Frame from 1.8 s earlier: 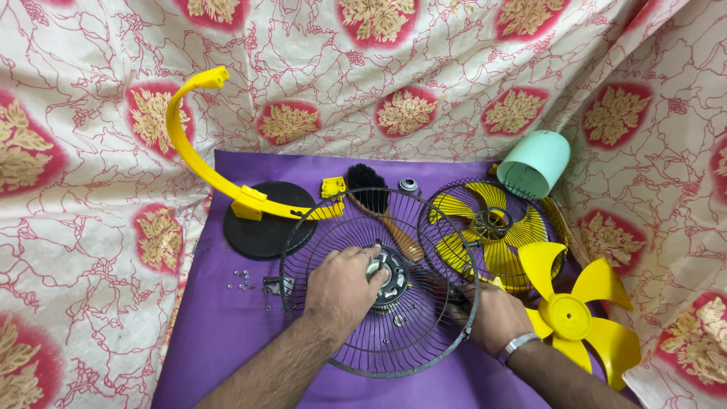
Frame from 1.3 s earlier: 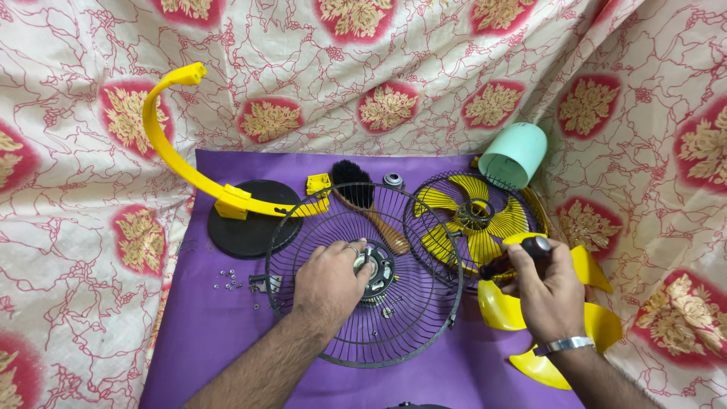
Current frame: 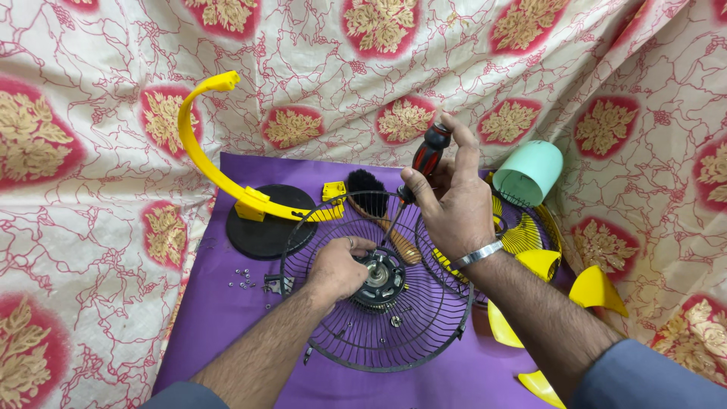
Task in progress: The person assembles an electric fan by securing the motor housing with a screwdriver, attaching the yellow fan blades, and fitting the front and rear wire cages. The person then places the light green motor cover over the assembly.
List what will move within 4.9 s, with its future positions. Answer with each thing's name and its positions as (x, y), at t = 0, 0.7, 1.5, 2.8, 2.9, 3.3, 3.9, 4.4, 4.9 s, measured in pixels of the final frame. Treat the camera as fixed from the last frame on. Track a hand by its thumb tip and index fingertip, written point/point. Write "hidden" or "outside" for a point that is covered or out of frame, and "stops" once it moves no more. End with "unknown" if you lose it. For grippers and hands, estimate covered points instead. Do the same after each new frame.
red and black screwdriver: (418, 174) (399, 180) (392, 184) (388, 186) (386, 188) (378, 189) (376, 185) (371, 191) (377, 190)
left hand: (370, 273)/(371, 247) (376, 257)/(370, 255) stops
right hand: (409, 175)/(451, 116) (387, 187)/(417, 130) (383, 195)/(407, 140) (378, 187)/(394, 139) (377, 192)/(391, 147) (366, 197)/(378, 152) (366, 191)/(386, 153) (363, 199)/(374, 156) (365, 199)/(385, 161)

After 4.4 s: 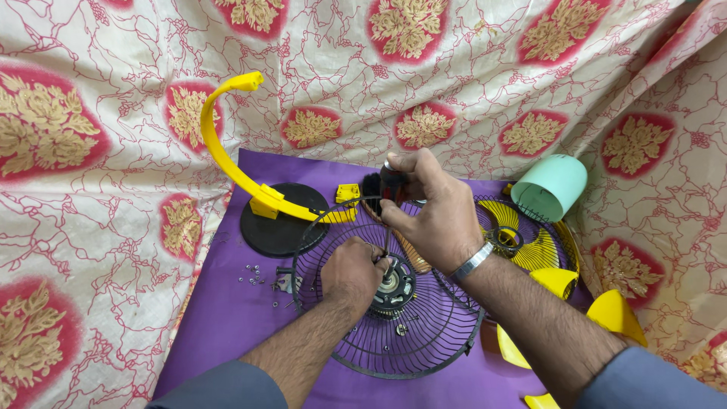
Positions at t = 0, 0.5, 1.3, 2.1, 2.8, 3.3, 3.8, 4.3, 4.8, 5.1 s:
right hand: (381, 204)/(396, 161) (383, 204)/(407, 166) (384, 201)/(405, 160) (385, 205)/(397, 163) (381, 205)/(402, 165) (381, 205)/(396, 163) (387, 203)/(406, 167) (389, 195)/(409, 161) stops

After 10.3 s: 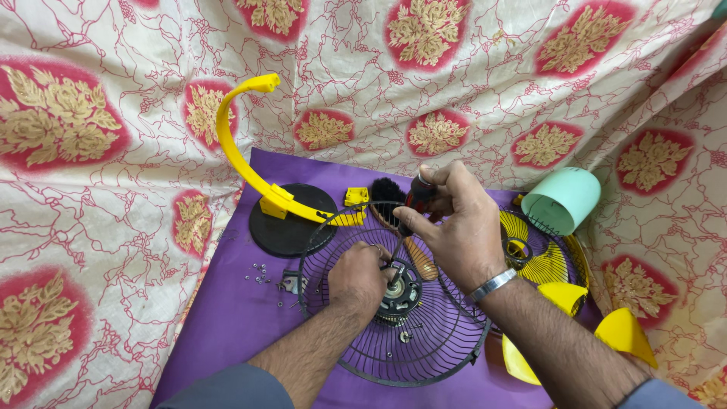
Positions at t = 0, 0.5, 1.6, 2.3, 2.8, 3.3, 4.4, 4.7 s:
right hand: (403, 215)/(432, 184) (399, 212)/(424, 176) (404, 208)/(431, 178) (401, 207)/(431, 179) (405, 206)/(425, 172) (402, 210)/(427, 179) (402, 219)/(407, 175) (405, 217)/(412, 177)

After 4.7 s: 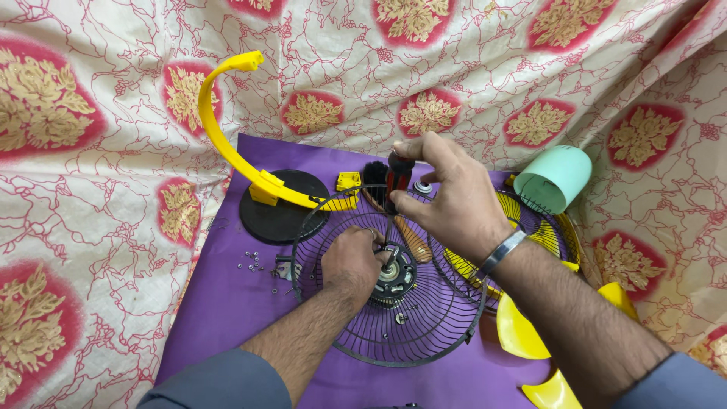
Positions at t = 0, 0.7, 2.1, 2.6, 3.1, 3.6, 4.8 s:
red and black screwdriver: (396, 184) (398, 184) (408, 182) (405, 184) (402, 186) (412, 184) (418, 180)
right hand: (396, 197)/(402, 155) (394, 195)/(407, 156) (395, 191)/(420, 159) (398, 193)/(415, 154) (394, 201)/(416, 161) (397, 190)/(429, 161) (410, 192)/(430, 147)

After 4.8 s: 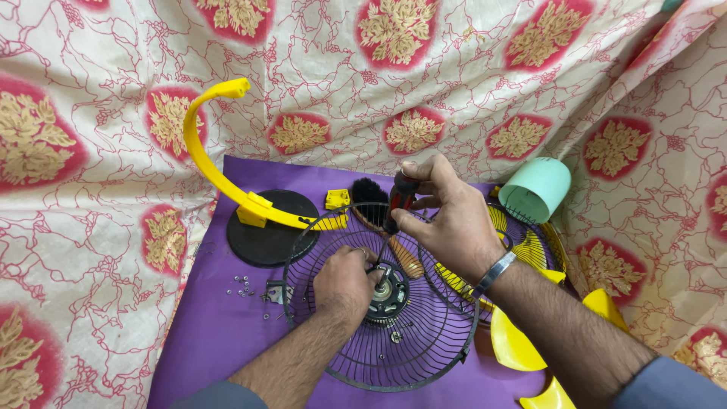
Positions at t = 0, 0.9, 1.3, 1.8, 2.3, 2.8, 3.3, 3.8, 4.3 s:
red and black screwdriver: (399, 203) (396, 204) (403, 201) (378, 213) (388, 207) stops
right hand: (392, 215)/(409, 171) (388, 220)/(406, 175) (395, 213)/(415, 173) (369, 227)/(387, 189) (379, 217)/(403, 186) (382, 219)/(406, 189) (381, 217)/(407, 189) (382, 226)/(392, 182) (381, 219)/(399, 181)

